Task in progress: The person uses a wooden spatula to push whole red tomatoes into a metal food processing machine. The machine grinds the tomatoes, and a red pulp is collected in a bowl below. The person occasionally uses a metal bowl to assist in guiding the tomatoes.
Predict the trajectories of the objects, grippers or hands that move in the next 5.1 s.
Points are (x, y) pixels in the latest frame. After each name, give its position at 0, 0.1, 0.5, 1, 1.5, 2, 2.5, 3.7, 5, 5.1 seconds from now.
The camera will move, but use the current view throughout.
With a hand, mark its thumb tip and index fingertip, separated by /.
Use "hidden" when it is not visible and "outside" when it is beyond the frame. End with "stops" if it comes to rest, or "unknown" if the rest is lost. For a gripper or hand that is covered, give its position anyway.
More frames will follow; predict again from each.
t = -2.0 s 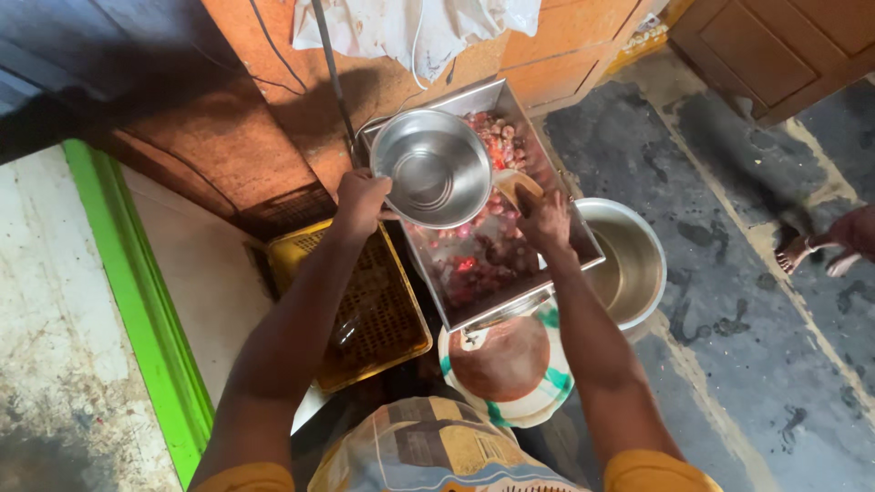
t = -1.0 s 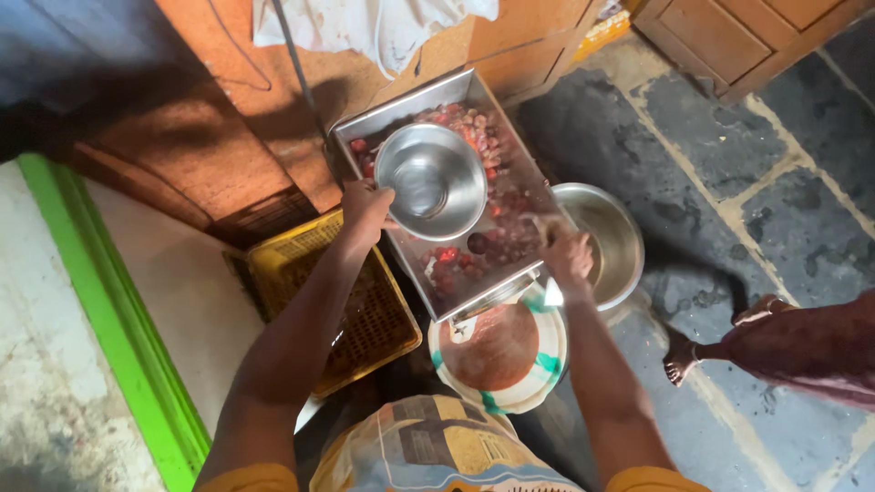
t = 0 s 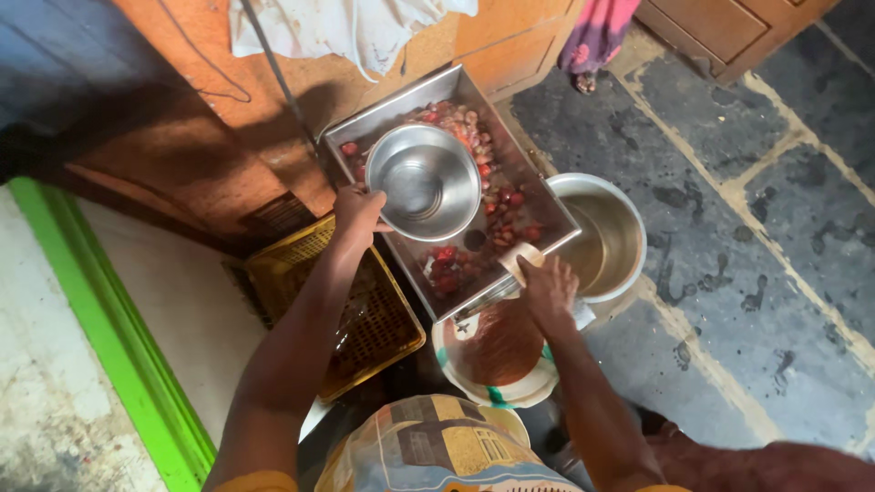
small steel bowl: (422, 182) (419, 182) (409, 181) (411, 180) (414, 182) (414, 187) (422, 194) (390, 192) (364, 206) (363, 205)
wooden spatula: (524, 261) (513, 258) (487, 282) (534, 205) (512, 208) (491, 222) (535, 249) (532, 240) (459, 117) (447, 98)
pile of red tomatoes: (488, 198) (487, 198) (480, 189) (480, 184) (479, 174) (479, 171) (482, 180) (463, 181) (439, 185) (443, 186)
left hand: (381, 197)/(384, 192) (379, 198)/(382, 192) (370, 197)/(374, 195) (373, 195)/(375, 194) (375, 197)/(377, 194) (373, 203)/(380, 197) (386, 204)/(389, 201) (352, 208)/(357, 200) (328, 230)/(334, 224) (327, 231)/(333, 226)
right hand: (523, 285)/(518, 257) (517, 271)/(509, 250) (488, 301)/(486, 274) (514, 226)/(538, 200) (492, 229)/(514, 201) (487, 250)/(488, 220) (530, 269)/(542, 243) (520, 257)/(542, 233) (453, 151)/(462, 129) (447, 120)/(447, 99)

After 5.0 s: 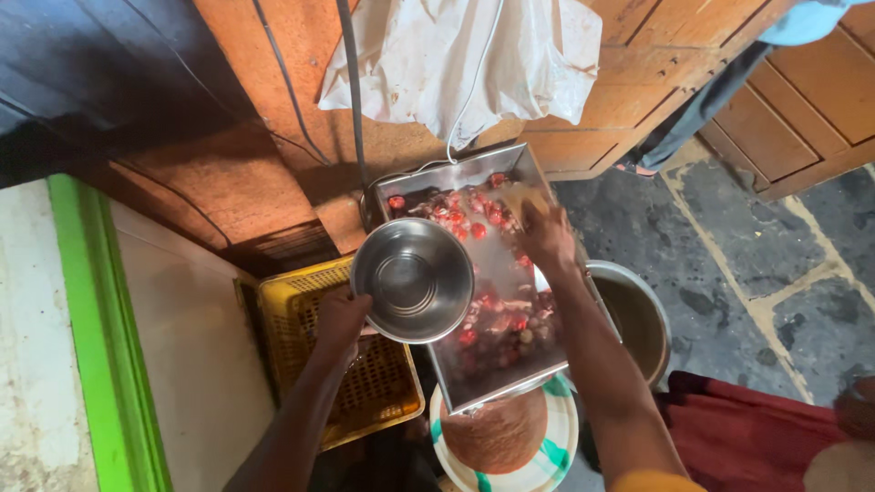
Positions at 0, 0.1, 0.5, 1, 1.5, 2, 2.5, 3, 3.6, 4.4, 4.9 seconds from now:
small steel bowl: (412, 280) (411, 279) (418, 278) (417, 279) (419, 275) (444, 279) (461, 286) (479, 286) (471, 272) (457, 269) (465, 275)
wooden spatula: (526, 204) (517, 180) (553, 271) (486, 192) (544, 320) (544, 331) (554, 336) (572, 347) (528, 344) (542, 331) (538, 311)
pile of red tomatoes: (489, 267) (491, 266) (497, 287) (498, 297) (516, 294) (525, 299) (529, 298) (536, 310) (534, 301) (517, 301) (517, 306)
left hand: (369, 299)/(376, 292) (368, 300)/(375, 294) (376, 294)/(384, 292) (374, 300)/(381, 294) (376, 291)/(380, 287) (401, 291)/(403, 286) (421, 291)/(422, 287) (443, 287)/(447, 274) (435, 275)/(435, 269) (420, 275)/(422, 267) (428, 279)/(430, 272)
right hand: (512, 237)/(525, 216) (511, 202)/(516, 180) (539, 283)/(547, 268) (475, 217)/(477, 183) (540, 345)/(538, 312) (533, 353)/(540, 321) (547, 354)/(553, 331) (561, 374)/(575, 345) (534, 372)/(533, 338) (530, 352)/(546, 327) (519, 337)/(536, 316)

